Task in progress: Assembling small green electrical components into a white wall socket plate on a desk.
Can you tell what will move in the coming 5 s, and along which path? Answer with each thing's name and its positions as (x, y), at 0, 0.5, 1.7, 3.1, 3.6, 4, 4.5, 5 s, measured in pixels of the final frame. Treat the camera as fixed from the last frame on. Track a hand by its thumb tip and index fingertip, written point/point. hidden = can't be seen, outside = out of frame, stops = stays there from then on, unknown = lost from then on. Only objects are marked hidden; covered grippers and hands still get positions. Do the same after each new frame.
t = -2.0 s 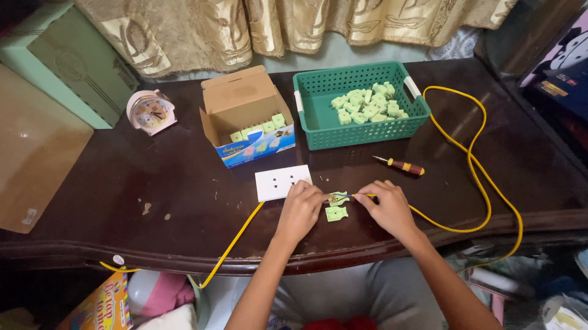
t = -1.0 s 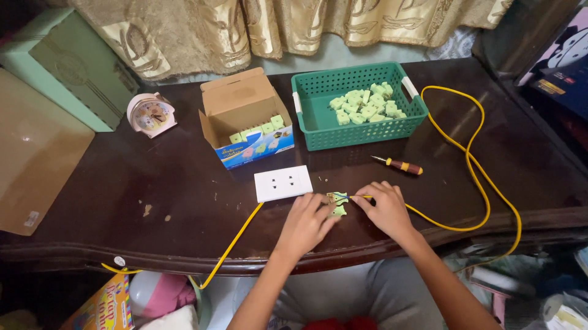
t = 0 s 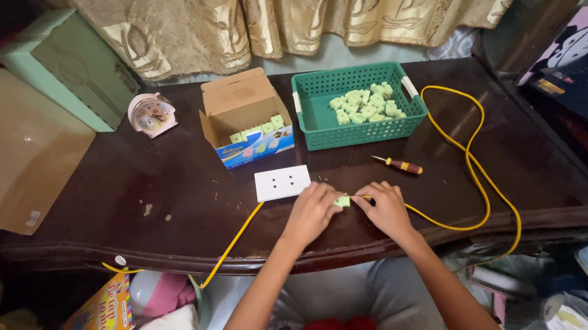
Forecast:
green two-pin plug body: (341, 197) (341, 196) (339, 196) (341, 195) (344, 187) (349, 184) (351, 183) (338, 176)
green plug cover: (342, 201) (340, 193) (338, 195) (341, 195) (345, 186) (350, 184) (352, 182) (339, 176)
left hand: (343, 210)/(340, 199) (340, 200)/(337, 189) (339, 203)/(334, 195) (333, 202)/(336, 189) (327, 195)/(326, 181) (330, 191)/(324, 181) (329, 189)/(325, 182) (333, 183)/(328, 185)
right hand: (354, 200)/(356, 199) (353, 201)/(356, 199) (353, 199)/(355, 197) (343, 202)/(338, 190) (347, 193)/(349, 188) (349, 192)/(356, 187) (351, 191)/(357, 188) (340, 184)/(338, 187)

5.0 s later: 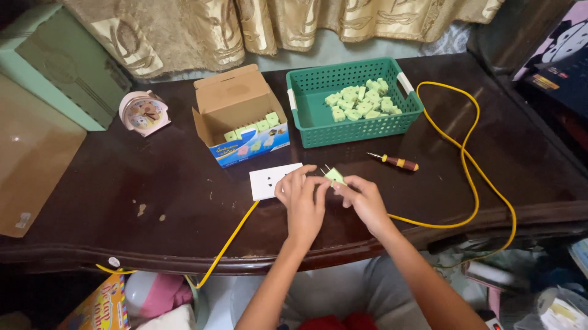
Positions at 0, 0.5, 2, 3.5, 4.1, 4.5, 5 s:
green two-pin plug body: (334, 177) (327, 177) (302, 181) (326, 177) stops
green plug cover: (334, 177) (328, 176) (302, 181) (326, 177) stops
left hand: (329, 184)/(324, 186) (329, 178)/(322, 175) (304, 188)/(301, 182) (325, 183)/(330, 180) stops
right hand: (336, 184)/(334, 187) (332, 184)/(325, 184) (318, 175)/(320, 175) (329, 181)/(330, 178) (346, 168)/(345, 168) (336, 174)/(346, 168) (335, 177)/(343, 170)

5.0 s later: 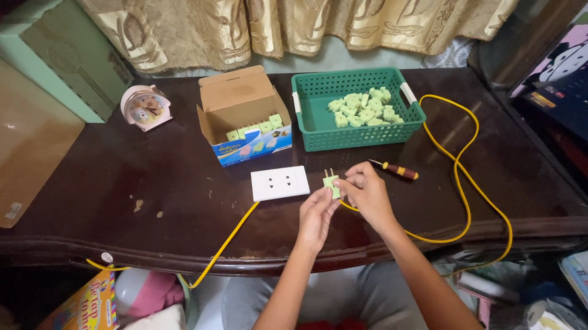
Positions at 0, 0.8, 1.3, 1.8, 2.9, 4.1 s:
green two-pin plug body: (332, 186) (332, 185) (331, 185) (323, 186) (302, 194) (327, 185)
green plug cover: (332, 186) (332, 185) (331, 185) (323, 186) (302, 194) (327, 185)
left hand: (330, 189)/(334, 185) (330, 189)/(334, 185) (329, 189)/(334, 186) (321, 190)/(325, 186) (300, 198)/(304, 196) (324, 189)/(328, 186)
right hand: (338, 183)/(346, 177) (340, 184)/(342, 181) (349, 174)/(342, 170) (347, 181)/(345, 175) (325, 199)/(326, 200) (385, 180)/(390, 171)

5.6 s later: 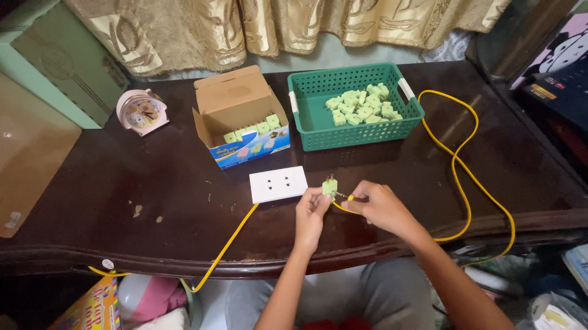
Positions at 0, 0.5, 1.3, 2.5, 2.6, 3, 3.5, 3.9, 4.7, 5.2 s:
red and yellow screwdriver: (357, 200) (358, 202) (357, 199) (360, 207) (360, 206) (357, 208) (356, 211) (356, 211) (348, 208) (352, 217)
right hand: (346, 206)/(355, 204) (346, 209)/(355, 198) (349, 195)/(356, 204) (352, 193)/(353, 206) (340, 213)/(357, 204) (351, 197)/(355, 219) (349, 196)/(351, 215) (342, 210)/(349, 212) (342, 203)/(348, 212) (348, 203)/(350, 212)

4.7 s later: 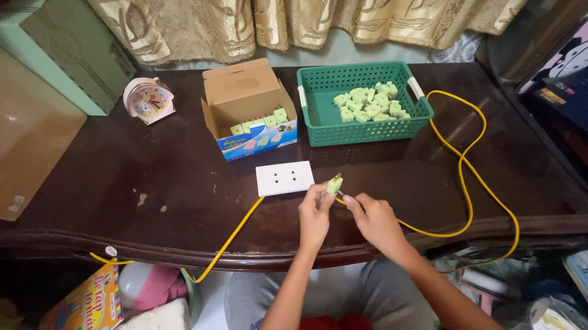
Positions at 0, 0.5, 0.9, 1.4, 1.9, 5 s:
green two-pin plug body: (334, 185) (336, 186) (338, 189) (327, 185) (317, 179) (295, 169)
green plug cover: (335, 185) (337, 187) (338, 189) (328, 185) (317, 179) (295, 169)
long yellow cable: (462, 156) (462, 156) (463, 157) (462, 156) (464, 157) (449, 143)
red and yellow screwdriver: (354, 205) (359, 214) (352, 221) (387, 172) (391, 175) (391, 175)
left hand: (333, 194)/(333, 186) (333, 193)/(335, 185) (334, 197)/(334, 191) (331, 190)/(327, 175) (324, 188)/(311, 168) unknown
right hand: (347, 200)/(352, 210) (354, 200)/(356, 210) (350, 208)/(353, 216) (374, 170)/(382, 167) (328, 204)/(315, 203) (286, 176)/(296, 165)

